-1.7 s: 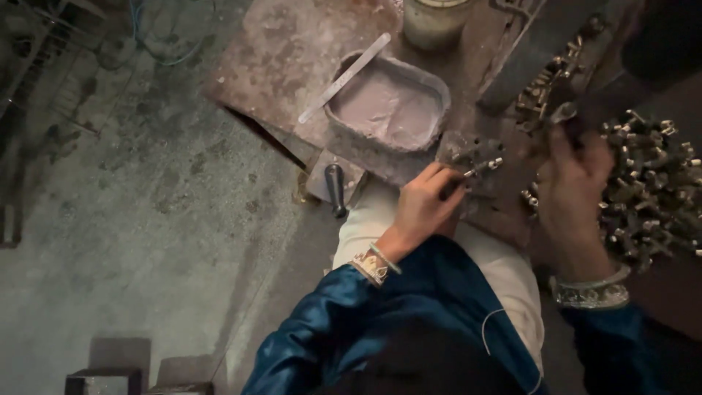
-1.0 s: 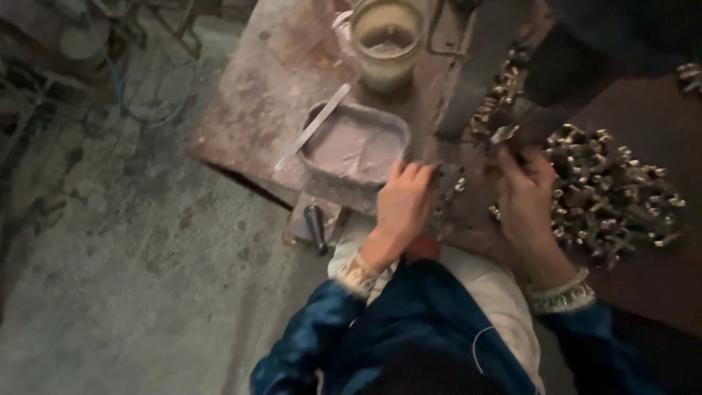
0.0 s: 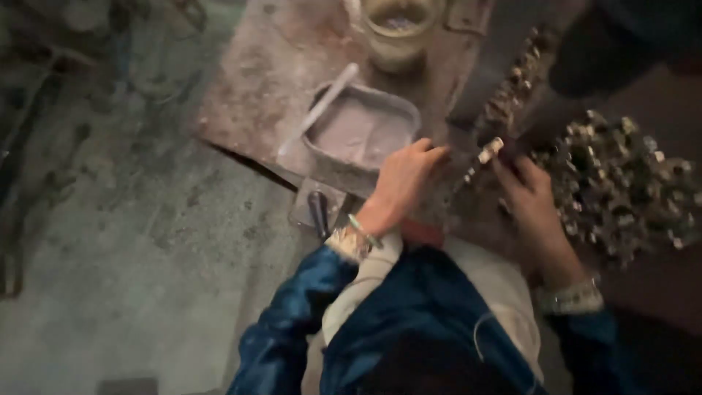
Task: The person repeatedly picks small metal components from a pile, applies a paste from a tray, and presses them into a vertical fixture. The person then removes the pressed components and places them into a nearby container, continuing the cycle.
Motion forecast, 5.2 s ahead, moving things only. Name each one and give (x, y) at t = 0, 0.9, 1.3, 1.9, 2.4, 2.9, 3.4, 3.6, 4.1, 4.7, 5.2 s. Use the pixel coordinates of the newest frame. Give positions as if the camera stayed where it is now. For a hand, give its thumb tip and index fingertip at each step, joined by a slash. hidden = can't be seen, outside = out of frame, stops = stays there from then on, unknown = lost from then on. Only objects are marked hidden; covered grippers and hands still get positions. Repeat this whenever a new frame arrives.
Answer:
dark handheld holder tool: (508, 157) (520, 159) (511, 152) (504, 148) (521, 146) (523, 145) (530, 140) (517, 155) (519, 158) (522, 157) (524, 166)
small brass valve body: (468, 177) (510, 141) (494, 138) (484, 146) (502, 142) (505, 140) (512, 135) (504, 141) (507, 143) (512, 143) (512, 152)
small brass valve body: hidden hidden hidden (480, 261) (470, 242) (460, 221) (449, 198) stops
small metal valve pin: hidden hidden hidden (485, 191) (485, 191) (485, 191) (439, 226) (414, 245) hidden hidden (387, 176)
left hand: (443, 180)/(450, 157) (499, 162)/(502, 135) (482, 219)/(481, 218) (463, 254)/(473, 246) (457, 242)/(484, 210) (465, 205)/(473, 192) (469, 269)/(485, 251) (409, 259)/(414, 246) (428, 268)/(432, 261) (370, 162)/(375, 158) (378, 175)/(384, 168)
right hand: (494, 179)/(486, 182) (504, 158)/(499, 141) (491, 153)/(487, 143) (496, 158)/(488, 144) (509, 164)/(498, 155) (509, 154)/(498, 145) (508, 156)/(500, 144) (498, 161)/(495, 154) (502, 158)/(499, 148) (505, 163)/(506, 162) (509, 167)/(507, 163)

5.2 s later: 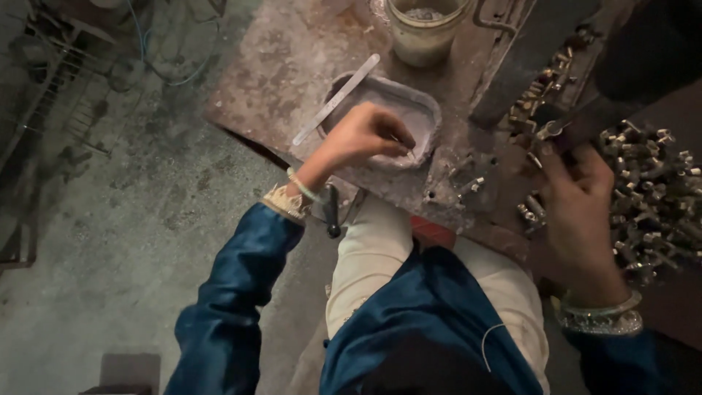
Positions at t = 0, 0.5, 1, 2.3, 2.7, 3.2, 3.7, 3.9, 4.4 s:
dark handheld holder tool: (564, 145) (564, 132) (559, 139) (540, 148) (482, 173) (547, 150) (539, 122) (543, 115) (547, 117)
small brass valve body: (551, 129) (552, 115) (549, 121) (521, 139) hidden hidden hidden hidden hidden
small brass valve body: (475, 185) (475, 185) (475, 185) (475, 185) (500, 163) (538, 130) (524, 128) (529, 121) (532, 117)
small metal valve pin: (409, 154) (453, 188) hidden hidden hidden hidden hidden hidden hidden
left hand: (400, 152)/(407, 145) (440, 201)/(441, 186) (467, 164)/(461, 148) (477, 157)/(483, 139) (442, 78)/(431, 41) (536, 142)/(526, 111) (532, 176)/(541, 168) (559, 160)/(559, 170) (489, 255)/(494, 245)
right hand: (547, 146)/(544, 142) (545, 137)/(548, 139) (543, 135)/(541, 135) (512, 174)/(504, 166) (496, 207)/(486, 185) (530, 151)/(528, 137) (540, 146)/(528, 149) (538, 142)/(520, 140) (541, 137)/(524, 128)

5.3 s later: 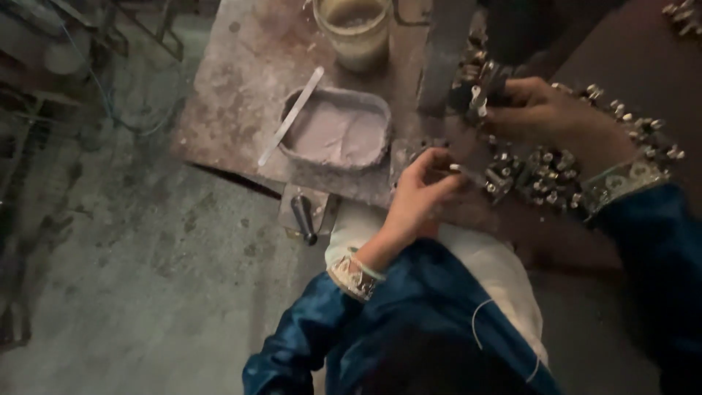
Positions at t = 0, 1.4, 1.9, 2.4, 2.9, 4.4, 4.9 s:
dark handheld holder tool: (496, 99) (522, 126) (514, 136) (510, 124) (512, 122) (482, 158) (466, 173)
small brass valve body: (478, 101) (510, 112) (504, 123) (497, 110) (498, 108) (461, 150) (413, 105)
small brass valve body: (458, 170) (437, 174) (437, 174) (437, 174) (437, 174) (437, 174) (452, 145)
small metal valve pin: hidden (386, 165) (385, 171) (402, 176) (427, 186) hidden hidden
left hand: (456, 183)/(454, 162) (375, 172)/(381, 161) (375, 164)/(377, 165) (394, 187)/(395, 176) (429, 201)/(424, 191) (427, 168)/(445, 138) (388, 124)/(389, 110)
right hand: (490, 114)/(476, 110) (502, 135)/(497, 139) (503, 136)/(503, 136) (495, 130)/(494, 131) (497, 125)/(500, 128) (474, 163)/(468, 150) (466, 201)/(472, 181)

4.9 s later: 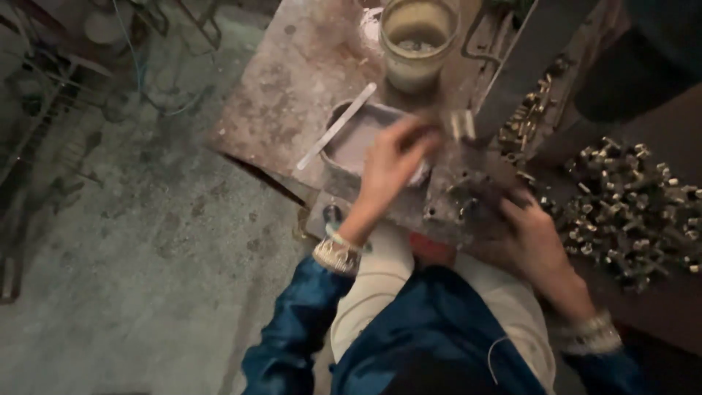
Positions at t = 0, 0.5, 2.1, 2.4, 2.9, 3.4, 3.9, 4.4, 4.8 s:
dark handheld holder tool: (496, 197) (531, 157) hidden (605, 182) (540, 159) (540, 152) (546, 158) (553, 167) (546, 172)
small brass valve body: (494, 171) (520, 141) (609, 196) (595, 162) (524, 158) (526, 154) (530, 160) (536, 169) (530, 174)
small brass valve body: hidden hidden hidden hidden (521, 223) (533, 238) (514, 236) (494, 233) (478, 231)
left hand: (433, 141)/(436, 126) (508, 161)/(507, 133) outside outside (506, 248)/(516, 237) (520, 234)/(517, 219) (515, 258)/(520, 219) (470, 244)/(487, 205) (508, 219)/(509, 213)
right hand: (491, 225)/(500, 207) (510, 164)/(505, 147) (584, 219)/(584, 223) (576, 178)/(575, 181) (524, 172)/(510, 162) (528, 171)/(514, 158) (534, 176)/(520, 171) (538, 185)/(526, 175) (534, 188)/(520, 179)

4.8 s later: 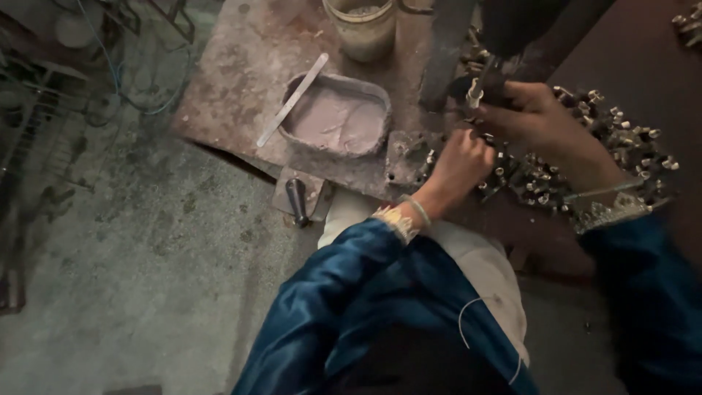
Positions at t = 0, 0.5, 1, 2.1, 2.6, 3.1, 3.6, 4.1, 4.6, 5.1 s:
dark handheld holder tool: (493, 94) (503, 103) (520, 114) (510, 116) (508, 120) (496, 116) (482, 156) (477, 185) stops
small brass valve body: (474, 94) (482, 96) (506, 100) (497, 101) (494, 104) (482, 103) (462, 144) hidden hidden hidden
left hand: (475, 162)/(476, 156) (498, 159)/(496, 155) (368, 140)/(372, 135) (423, 200)/(420, 187) (418, 166)/(420, 152) (415, 171)/(407, 146) (424, 161)/(446, 128) (388, 84)/(394, 71) (370, 51)/(369, 16) (386, 150)/(386, 134)
right hand: (482, 111)/(470, 107) (488, 118)/(481, 114) (504, 117)/(507, 117) (496, 120)/(513, 110) (494, 119)/(496, 113) (481, 120)/(480, 127) (471, 162)/(468, 148) (460, 208)/(468, 184) (470, 209)/(468, 198) (465, 199)/(462, 190)

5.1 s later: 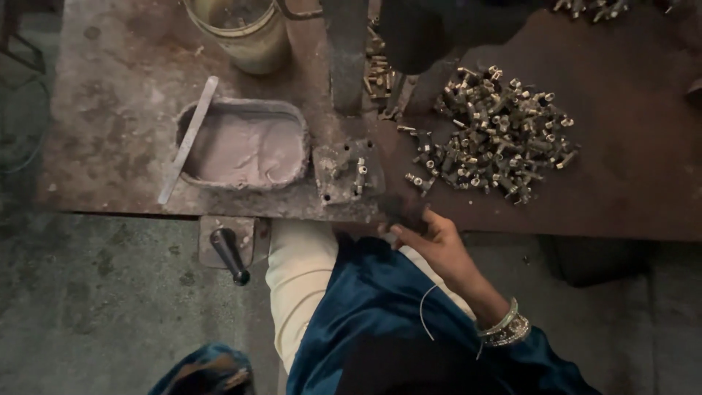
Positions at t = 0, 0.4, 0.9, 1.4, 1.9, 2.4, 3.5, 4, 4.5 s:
dark handheld holder tool: (404, 212) (394, 215) (375, 164) (389, 172) (405, 128) (392, 123) (395, 118) (418, 146) (414, 139)
small brass valve body: (361, 170) (361, 170) (366, 171) (371, 172) (387, 131) (375, 128) (374, 120) (400, 135) (396, 128)
small brass valve body: hidden hidden hidden hidden hidden (404, 208) (344, 204) stops
left hand: (300, 207)/(295, 192) (336, 190)/(327, 159) (292, 234)/(272, 205) (376, 200)/(357, 175) (357, 176)/(360, 154) (402, 224)/(406, 194) (401, 203)/(403, 186) (281, 186)/(284, 182) (281, 190)/(284, 183)
right hand: (395, 228)/(389, 217) (390, 229)/(384, 220) (381, 187)/(367, 171) (385, 194)/(387, 173) (404, 134)/(395, 120) (392, 147)/(376, 142) (384, 147)/(373, 141) (404, 146)/(408, 157) (406, 148)/(406, 149)

